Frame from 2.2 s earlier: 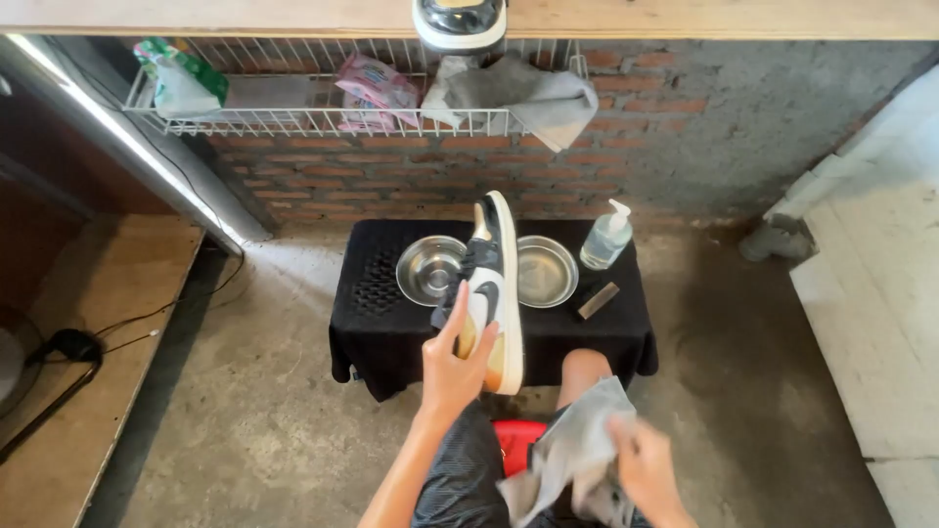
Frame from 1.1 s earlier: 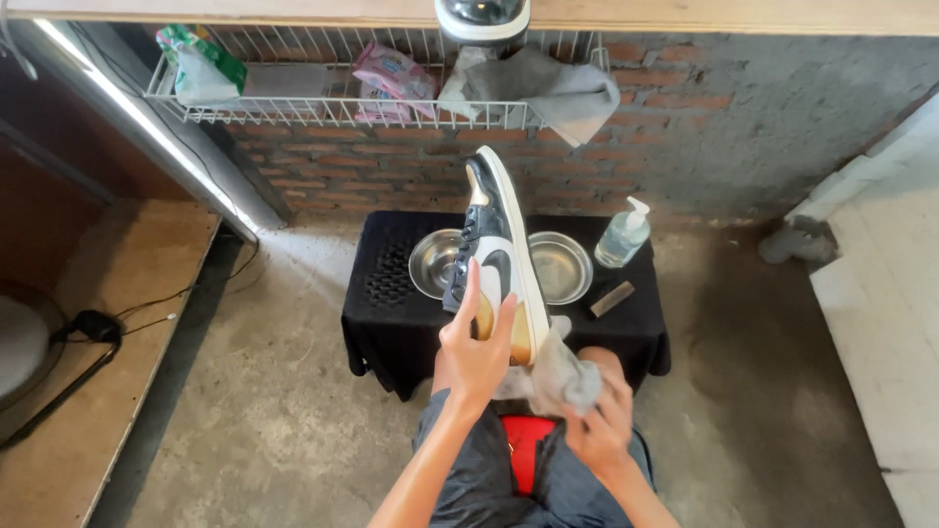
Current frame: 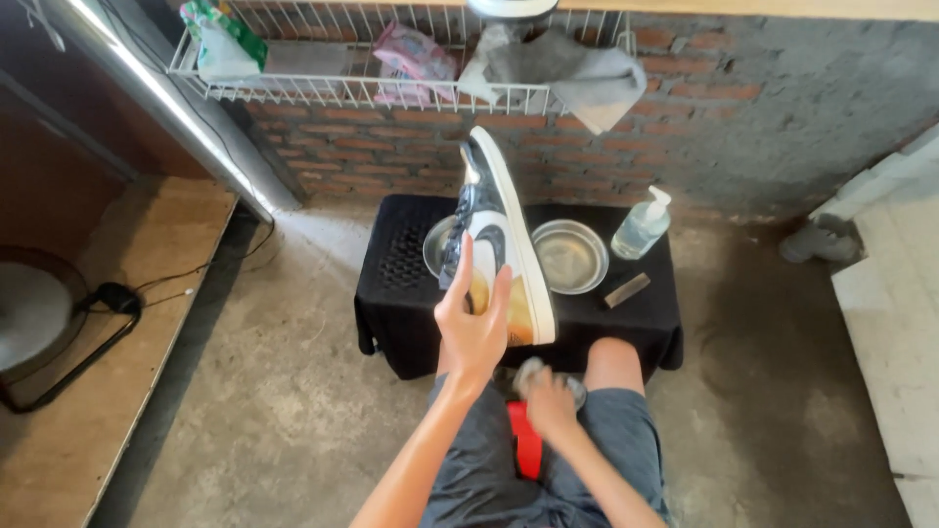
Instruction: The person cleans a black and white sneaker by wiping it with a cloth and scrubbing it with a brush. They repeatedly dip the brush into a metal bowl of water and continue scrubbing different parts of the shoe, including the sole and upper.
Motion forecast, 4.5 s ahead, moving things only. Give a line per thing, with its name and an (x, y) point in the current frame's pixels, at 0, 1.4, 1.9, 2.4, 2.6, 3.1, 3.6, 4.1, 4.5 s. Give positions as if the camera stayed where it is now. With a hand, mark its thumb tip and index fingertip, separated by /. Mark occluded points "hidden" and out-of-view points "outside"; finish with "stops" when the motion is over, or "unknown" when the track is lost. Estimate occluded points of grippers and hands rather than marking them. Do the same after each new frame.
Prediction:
black, white and gold sneaker: (499, 239) (577, 308) (586, 320) (543, 290) (553, 304) (516, 269) (511, 269) (507, 259) (518, 263)
grey cleaning cloth: (537, 381) (562, 242) (660, 211) (610, 307) (622, 281) (576, 338) (548, 354) (555, 363) (557, 329)
left hand: (503, 273)/(461, 232) (557, 364)/(542, 305) (555, 379)/(551, 339) (534, 346)/(524, 315) (548, 362)/(533, 327) (518, 324)/(488, 279) (511, 323)/(481, 280) (510, 321)/(481, 283) (517, 318)/(485, 276)
right hand: (539, 395)/(533, 374) (643, 242)/(622, 236) (680, 218)/(654, 228) (621, 276)/(633, 250) (617, 201)/(617, 191) (594, 310)/(595, 285) (545, 369)/(536, 362) (543, 378)/(542, 372) (550, 334)/(555, 317)

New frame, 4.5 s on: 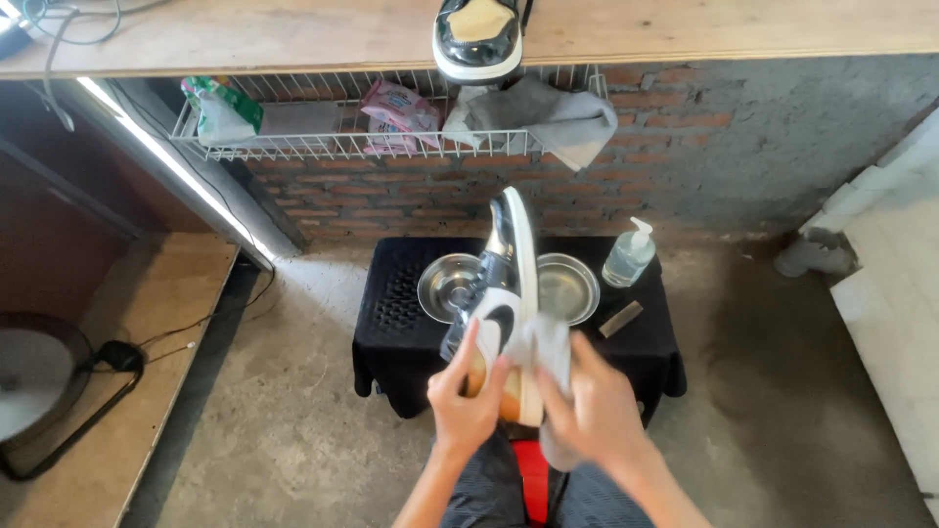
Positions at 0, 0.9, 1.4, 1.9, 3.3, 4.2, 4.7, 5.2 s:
black, white and gold sneaker: (503, 304) (533, 350) (544, 365) (521, 306) (468, 292) (477, 306) (485, 309) (481, 313)
grey cleaning cloth: (546, 367) (601, 255) (624, 314) (552, 452) (538, 400) (565, 457) (574, 468) (589, 465)
left hand: (506, 358)/(472, 319) (528, 398)/(511, 357) (535, 425)/(524, 395) (515, 369)/(483, 335) (485, 331)/(440, 299) (496, 355)/(455, 325) (497, 360)/(460, 329) (495, 364)/(460, 333)
right hand: (538, 373)/(544, 355) (560, 253)/(605, 209) (593, 227)/(552, 230) (564, 329)/(531, 330) (530, 434)/(511, 402) (540, 499)/(530, 466) outside unknown

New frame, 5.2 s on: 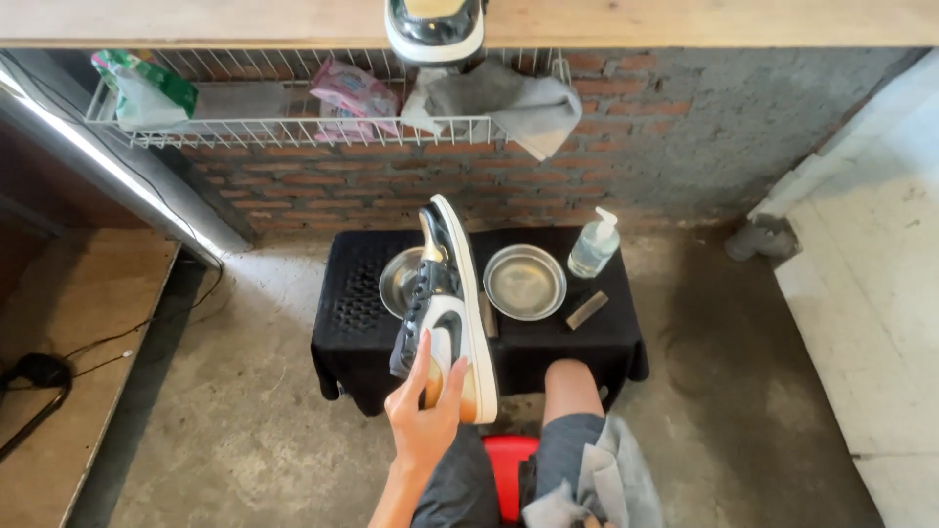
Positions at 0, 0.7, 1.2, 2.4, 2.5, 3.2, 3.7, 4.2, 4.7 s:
black, white and gold sneaker: (446, 311) (461, 291) (450, 295) (452, 301) (451, 297) (455, 298) (468, 302) stops
grey cleaning cloth: (563, 465) (596, 465) stops
black-bristled shoe brush: (585, 309) (590, 304) (523, 274) (531, 267) (528, 277) (510, 288) (500, 309) (507, 297) (514, 277)
left hand: (462, 364)/(424, 334) (469, 337)/(431, 300) (461, 337)/(424, 300) (460, 340)/(424, 303) (461, 340)/(423, 302) (462, 338)/(427, 297) (476, 343)/(448, 296) (477, 341)/(450, 297) (483, 341)/(458, 297)

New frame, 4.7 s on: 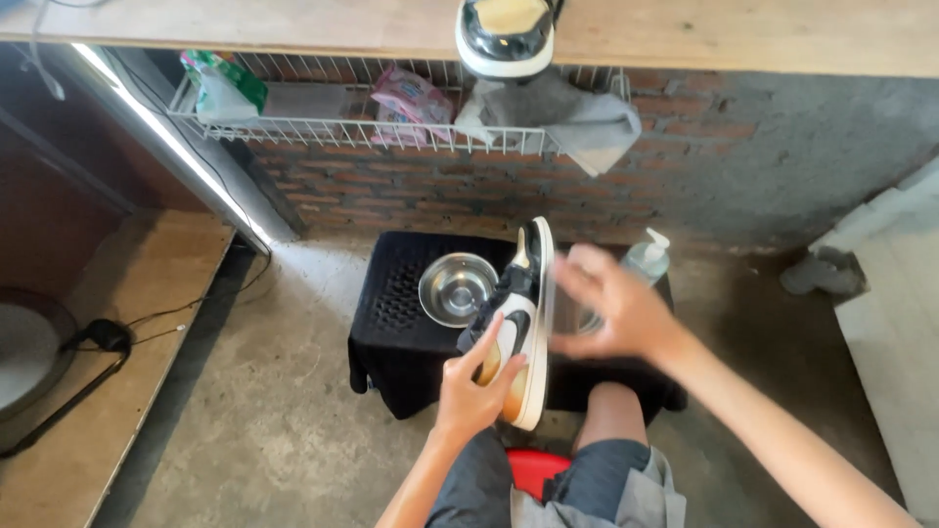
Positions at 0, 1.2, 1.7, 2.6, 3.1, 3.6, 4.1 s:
black, white and gold sneaker: (516, 320) (511, 284) (511, 282) (522, 278) (538, 288) (509, 297) (510, 295)
black-bristled shoe brush: (562, 301) (545, 357) (550, 356) (557, 376) (573, 348) (572, 352) (544, 400)
left hand: (521, 361)/(500, 314) (512, 325)/(492, 289) (521, 317)/(503, 283) (530, 318)/(513, 284) (541, 324)/(523, 285) (519, 295)/(495, 266) (511, 285)/(487, 259)
right hand: (549, 351)/(557, 268) (531, 403)/(533, 306) (531, 410)/(532, 324) (549, 415)/(543, 329) (554, 400)/(565, 305) (561, 411)/(553, 359) (547, 419)/(531, 398)

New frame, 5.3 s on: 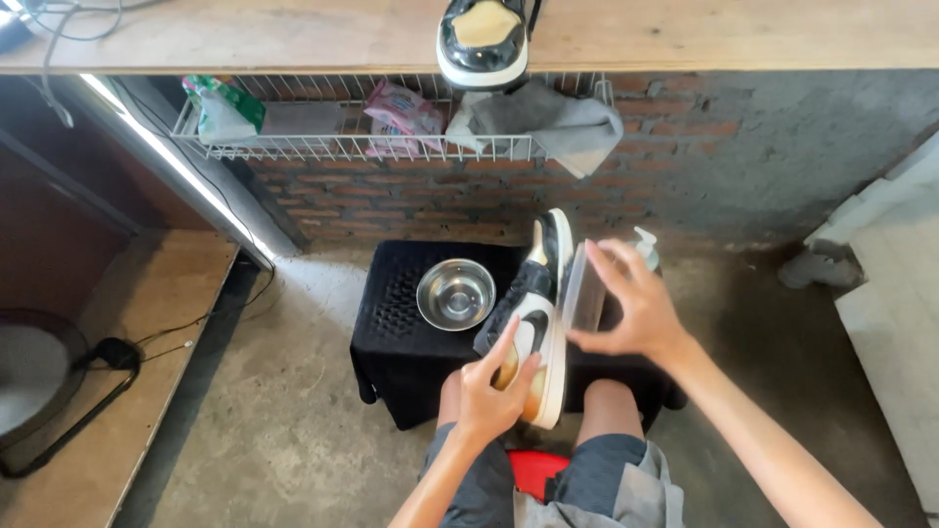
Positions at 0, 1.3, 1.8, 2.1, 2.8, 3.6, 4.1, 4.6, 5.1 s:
black, white and gold sneaker: (534, 317) (544, 345) (533, 343) (526, 343) (523, 324) (522, 309) (521, 314) (523, 306) (525, 306)
black-bristled shoe brush: (584, 290) (593, 239) (577, 334) (571, 357) (565, 344) (562, 363) (559, 381) (564, 358) (560, 401)
left hand: (532, 357)/(513, 315) (536, 400)/(526, 370) (530, 394)/(522, 365) (525, 389)/(517, 357) (525, 371)/(516, 340) (523, 357)/(514, 329) (523, 362)/(511, 333) (523, 353)/(507, 322) (524, 360)/(516, 326)
right hand: (565, 342)/(580, 257) (581, 293)/(576, 206) (573, 369)/(553, 285) (575, 399)/(548, 326) (548, 397)/(555, 307) (548, 410)/(546, 317) (552, 425)/(540, 335) (549, 409)/(545, 317) (559, 439)/(536, 351)

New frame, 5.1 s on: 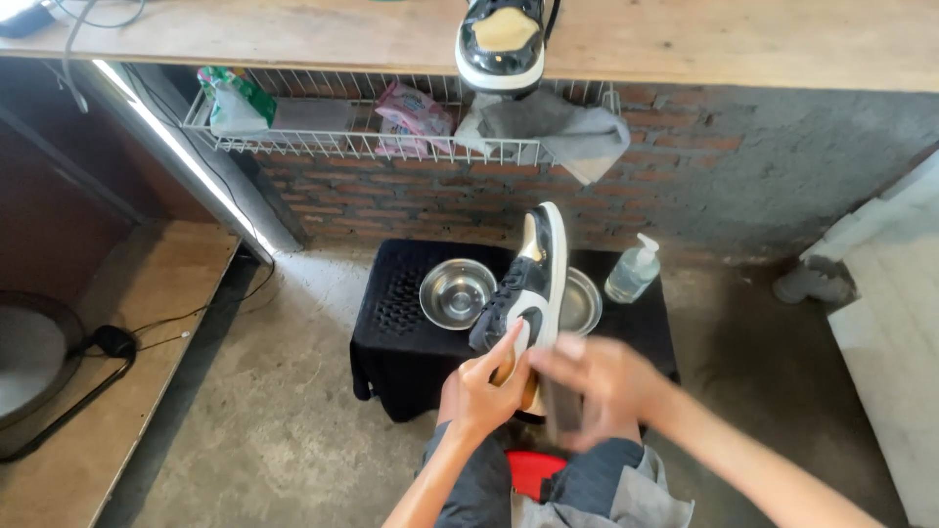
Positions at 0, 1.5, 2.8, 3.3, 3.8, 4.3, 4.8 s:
black, white and gold sneaker: (528, 305) (548, 342) (548, 352) (551, 342) (555, 361) (548, 359) (547, 355)
black-bristled shoe brush: (560, 399) (605, 286) (620, 278) (635, 275) (620, 303) (593, 317) (577, 367)
left hand: (526, 358)/(519, 324) (543, 387)/(549, 371) (537, 409)/(543, 392) (532, 404)/(516, 353) (595, 390)/(530, 259) (580, 389)/(529, 275) (570, 401)/(549, 296)
right hand: (558, 436)/(538, 348) (583, 332)/(587, 244) (615, 268)/(580, 268) (604, 273)/(599, 265) (578, 308)/(615, 273) (577, 354)/(610, 272) (566, 413)/(569, 317)

